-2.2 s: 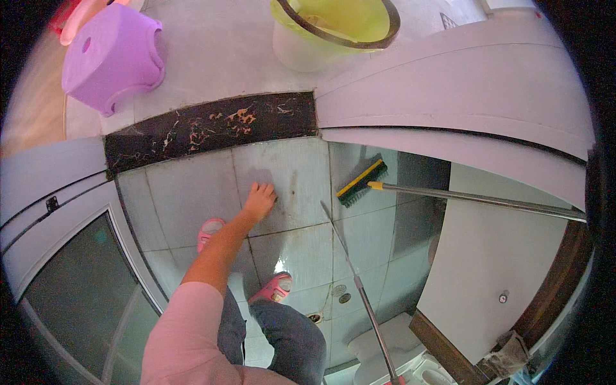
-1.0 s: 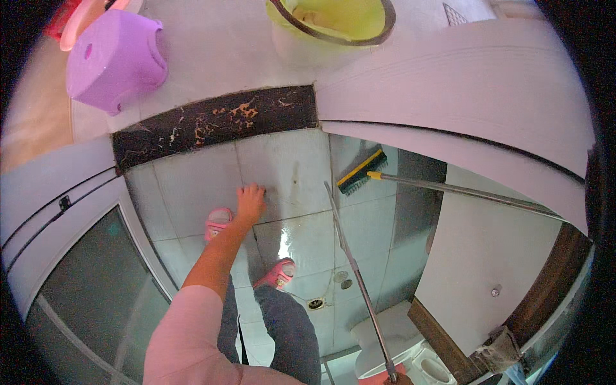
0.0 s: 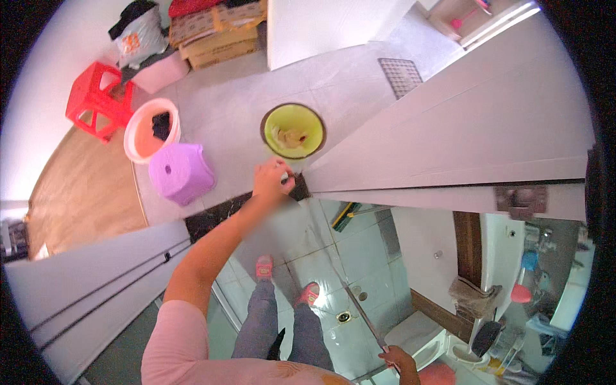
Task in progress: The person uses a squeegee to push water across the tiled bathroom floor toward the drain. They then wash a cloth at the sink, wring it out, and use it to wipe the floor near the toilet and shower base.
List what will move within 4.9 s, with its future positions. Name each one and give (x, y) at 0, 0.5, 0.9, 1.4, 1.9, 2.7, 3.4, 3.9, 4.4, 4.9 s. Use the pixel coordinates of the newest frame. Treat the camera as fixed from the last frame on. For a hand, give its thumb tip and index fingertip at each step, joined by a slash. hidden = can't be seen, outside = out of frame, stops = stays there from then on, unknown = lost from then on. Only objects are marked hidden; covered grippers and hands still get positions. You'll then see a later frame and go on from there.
long-handled gray floor squeegee: (352, 299) (349, 310) (360, 326) (367, 382) outside outside outside (426, 384) (442, 382) outside
small dark clump of debris: (285, 178) (291, 131) hidden hidden hidden hidden hidden hidden hidden hidden
left hand: (290, 181)/(289, 174) (296, 135)/(296, 123) (310, 191)/(309, 186) (272, 304)/(272, 301) (294, 306)/(293, 309) outside/(383, 383) (407, 377)/(404, 375) (413, 373)/(410, 371) (416, 372)/(414, 370) (421, 375)/(417, 375)
right hand: (379, 356)/(385, 356) (359, 377)/(365, 377) (365, 379)/(368, 382) outside outside outside outside outside outside/(438, 384) outside

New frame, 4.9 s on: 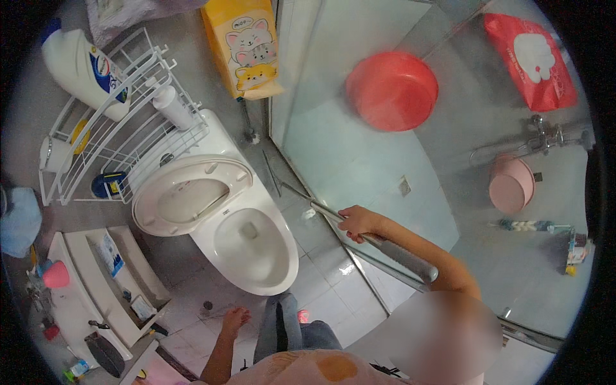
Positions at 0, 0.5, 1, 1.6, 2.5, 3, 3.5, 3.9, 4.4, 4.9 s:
long-handled gray floor squeegee: (325, 211) (281, 216) (273, 219) (277, 221) (334, 303) (332, 287) (309, 257) (331, 314) (310, 299) (317, 351)
left hand: (245, 307)/(248, 308) (278, 242)/(293, 243) (269, 257)/(281, 259) (280, 260)/(285, 264) (371, 355)/(374, 362) (335, 354)/(337, 357) (272, 318)/(273, 319) (278, 320)/(278, 321) (281, 318)/(280, 320) (278, 344)/(277, 345)
right hand: (343, 232)/(348, 234) (273, 210)/(272, 213) (263, 218)/(261, 220) (267, 224)/(269, 226) (339, 317)/(341, 305) (332, 296)/(334, 299) (310, 262)/(307, 267) (332, 321)/(329, 324) (304, 308)/(305, 309) (311, 357)/(310, 357)

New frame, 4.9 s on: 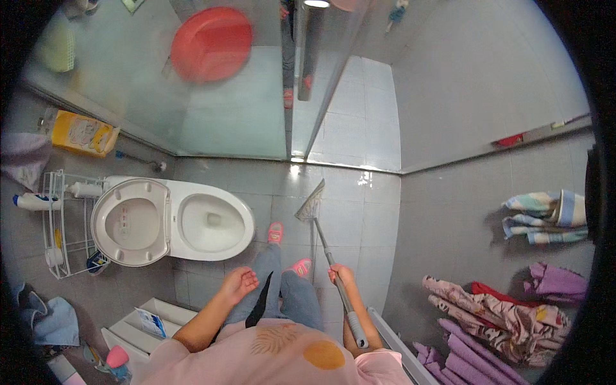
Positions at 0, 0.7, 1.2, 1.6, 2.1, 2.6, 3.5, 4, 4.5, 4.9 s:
long-handled gray floor squeegee: (328, 255) (322, 217) (309, 212) (312, 238) (302, 247) (293, 272) (371, 226) (386, 238) (390, 227) (379, 238)
left hand: (247, 269)/(248, 271) (303, 269)/(303, 277) (308, 226)/(302, 229) (290, 269)/(290, 266) (295, 267)/(290, 267) (262, 298)/(266, 294) (358, 240)/(353, 242) (372, 252)/(367, 253) (377, 238)/(369, 239) (362, 252)/(356, 251)
right hand: (329, 266)/(329, 266) (308, 237)/(304, 240) (295, 245)/(294, 243) (293, 295)/(290, 293) (291, 316)/(289, 307) (267, 335)/(264, 328) (361, 273)/(358, 267) (376, 285)/(372, 280) (379, 267)/(375, 263) (362, 280)/(356, 274)

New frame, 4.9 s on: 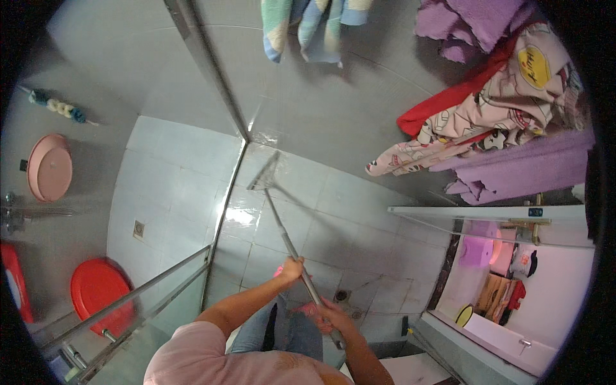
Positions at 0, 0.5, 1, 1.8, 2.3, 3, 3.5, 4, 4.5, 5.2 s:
long-handled gray floor squeegee: (287, 241) (290, 245) (276, 238) (282, 238) (309, 272) (286, 219) (310, 244) (290, 224) (298, 278) (267, 297)
left hand: (301, 255)/(299, 260) (301, 256)/(300, 263) (288, 252)/(287, 257) (298, 258)/(299, 262) (323, 301)/(321, 308) (298, 237)/(297, 241) (322, 273)/(316, 274) (299, 256)/(295, 255) (314, 311)/(313, 308) (290, 312)/(290, 314)
right hand: (316, 304)/(311, 298) (317, 305)/(314, 299) (300, 298)/(298, 291) (307, 291)/(303, 292) (329, 350)/(332, 339) (293, 290)/(297, 281) (328, 326)/(332, 313) (299, 292)/(301, 284) (330, 343)/(333, 332) (312, 356)/(310, 352)

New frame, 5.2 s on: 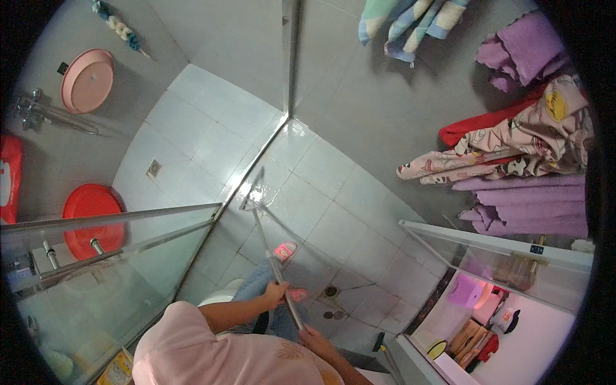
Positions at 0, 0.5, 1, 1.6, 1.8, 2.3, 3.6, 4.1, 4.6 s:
long-handled gray floor squeegee: (271, 261) (302, 296) (314, 247) (328, 273) (349, 269) (329, 276) (323, 341) (340, 359) (377, 251)
left hand: (288, 284)/(286, 286) (310, 326)/(309, 321) (317, 270)/(313, 269) (309, 315)/(307, 309) (332, 299)/(324, 297) (295, 300)/(298, 296) (206, 266)/(205, 263) (248, 262)/(246, 259) (316, 212)/(313, 211)
right hand: (300, 331)/(297, 328) (315, 361)/(316, 354) (316, 313)/(318, 302) (315, 346)/(313, 339) (330, 334)/(325, 325) (310, 335)/(306, 328) (316, 373)/(318, 364) outside (342, 285)/(343, 279)

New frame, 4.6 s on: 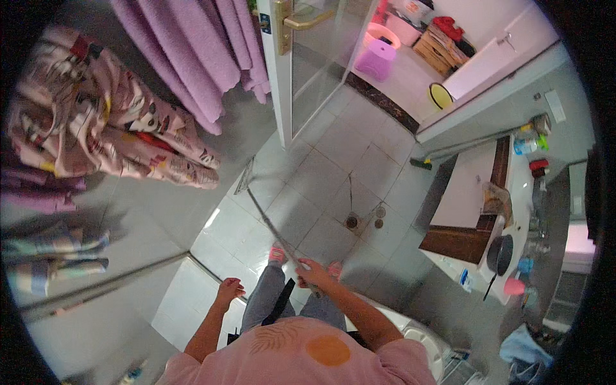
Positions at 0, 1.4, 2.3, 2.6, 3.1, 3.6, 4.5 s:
long-handled gray floor squeegee: (273, 231) (331, 267) (364, 256) (362, 249) (383, 270) (406, 313) (381, 290)
left hand: (237, 282)/(239, 281) (214, 253)/(216, 254) (219, 250)/(221, 251) (224, 245)/(226, 242) (247, 214)/(245, 215) (296, 184)/(292, 185) (308, 158)/(305, 158)
right hand: (298, 273)/(299, 263) (340, 327)/(344, 319) (373, 313)/(373, 308) (374, 299)/(370, 299) (374, 342)/(371, 344) (370, 333)/(369, 335) (340, 316)/(343, 316)

